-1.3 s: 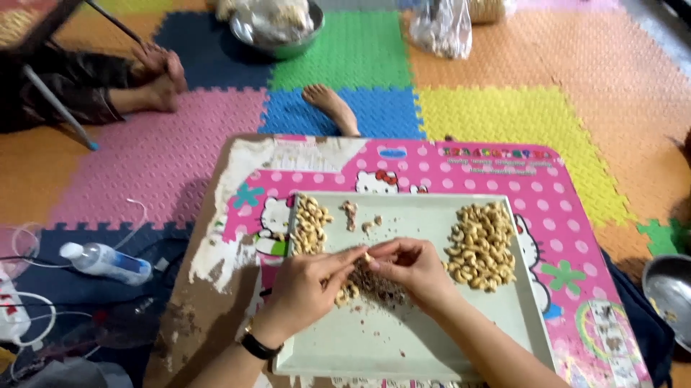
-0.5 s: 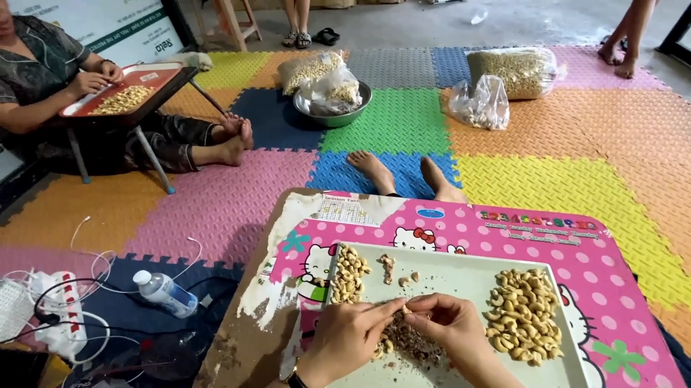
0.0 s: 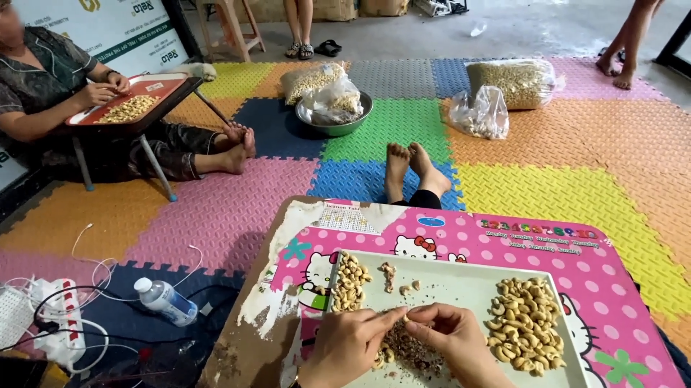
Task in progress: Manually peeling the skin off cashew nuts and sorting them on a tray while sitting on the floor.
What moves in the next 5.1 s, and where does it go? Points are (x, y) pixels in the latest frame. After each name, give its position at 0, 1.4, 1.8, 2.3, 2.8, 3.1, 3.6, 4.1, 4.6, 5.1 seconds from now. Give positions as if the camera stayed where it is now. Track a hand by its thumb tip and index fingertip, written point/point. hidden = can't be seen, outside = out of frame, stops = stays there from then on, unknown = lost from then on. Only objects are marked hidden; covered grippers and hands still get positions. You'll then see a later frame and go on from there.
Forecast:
left hand: (380, 327)/(404, 307) (384, 319)/(381, 308) (381, 320)/(400, 296) (384, 319)/(404, 294) (382, 319)/(402, 297) stops
right hand: (412, 331)/(411, 324) (413, 320)/(404, 304) (409, 320)/(401, 306) (412, 316)/(401, 300) (411, 317)/(403, 304) (411, 319)/(404, 305) stops

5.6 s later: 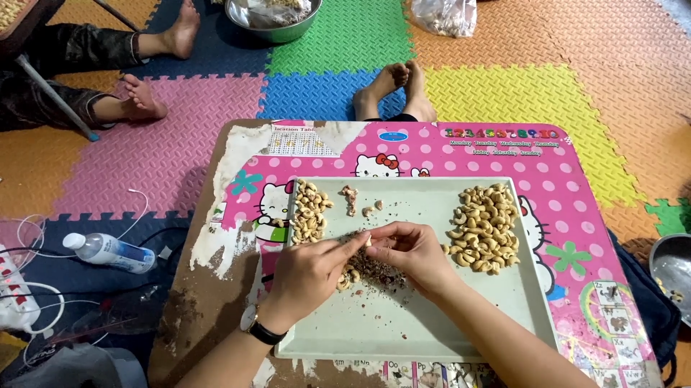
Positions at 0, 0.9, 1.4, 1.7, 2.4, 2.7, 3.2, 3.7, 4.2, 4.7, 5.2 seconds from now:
small dark peeling knife: hidden hidden hidden hidden hidden (330, 263) (329, 246) (320, 233) (316, 233) (302, 230) (329, 252)
cashew nut with brown skin: (351, 209) (351, 209) (351, 209) (351, 209) (351, 209) (351, 209) (351, 209) (351, 209) (351, 209) (348, 226) (346, 244)
left hand: (346, 253)/(366, 232) (347, 251)/(368, 229) (344, 252)/(367, 232) (342, 254)/(366, 235) (345, 253)/(367, 234) (348, 255)/(366, 231) (343, 245)/(339, 247) (329, 239)/(333, 233) (321, 232)/(331, 217) (319, 227)/(323, 205) (353, 255)/(347, 251)
right hand: (373, 254)/(371, 239) (376, 251)/(367, 236) (374, 253)/(366, 239) (376, 250)/(363, 237) (378, 249)/(365, 238) (376, 249)/(364, 239) (355, 269)/(360, 263) (457, 234)/(459, 228) (370, 224)/(360, 218) (341, 215)/(340, 211) (356, 268)/(354, 254)

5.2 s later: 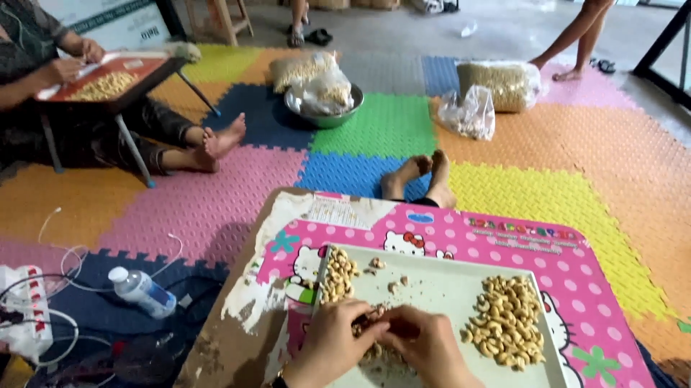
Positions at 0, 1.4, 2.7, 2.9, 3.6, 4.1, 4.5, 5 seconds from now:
small dark peeling knife: (360, 321) (358, 317) (352, 320) (349, 317) (360, 327) (365, 329) stops
left hand: (383, 327)/(376, 322) (378, 338)/(374, 333) (367, 332)/(373, 327) (371, 331)/(370, 325) (374, 331)/(377, 320) (373, 330)/(381, 314) (372, 333)/(381, 314) (379, 331)/(380, 322)
right hand: (383, 340)/(383, 325) (384, 346)/(383, 332) (380, 341)/(382, 334) (382, 337)/(385, 332) (390, 332)/(389, 326) (390, 324)/(380, 315) (389, 328)/(381, 315) (392, 331)/(382, 320)

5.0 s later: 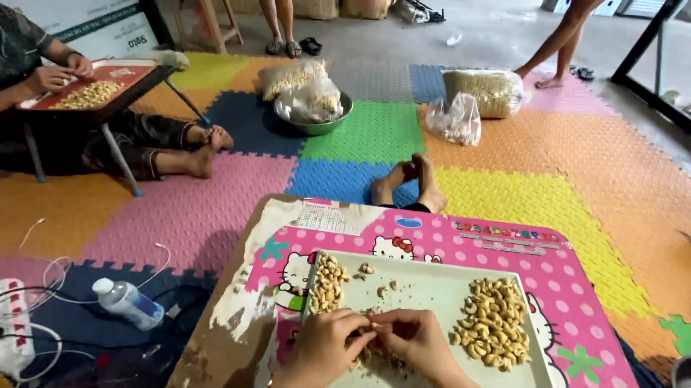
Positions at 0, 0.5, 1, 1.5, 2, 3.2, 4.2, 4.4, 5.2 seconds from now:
small dark peeling knife: (357, 333) (363, 344) (363, 340) (336, 324) (307, 307) hidden hidden hidden hidden
cashew nut with brown skin: (375, 324) (378, 330) (380, 326) (370, 313) hidden hidden (364, 301) stops
cashew nut with patchy skin: hidden hidden hidden hidden hidden (369, 281) (383, 321) stops
left hand: (368, 335)/(370, 326) (359, 346)/(371, 331) (361, 337)/(369, 328) (355, 324)/(364, 310) (335, 291)/(330, 300) (328, 308)/(335, 288) (369, 340)/(388, 305) (369, 340)/(390, 304) (363, 331)/(385, 305)
right hand: (381, 335)/(372, 325) (385, 338)/(373, 330) (385, 336)/(374, 326) (377, 322)/(371, 313) (357, 294)/(357, 293) (382, 286)/(369, 273) (395, 328)/(383, 315) stops

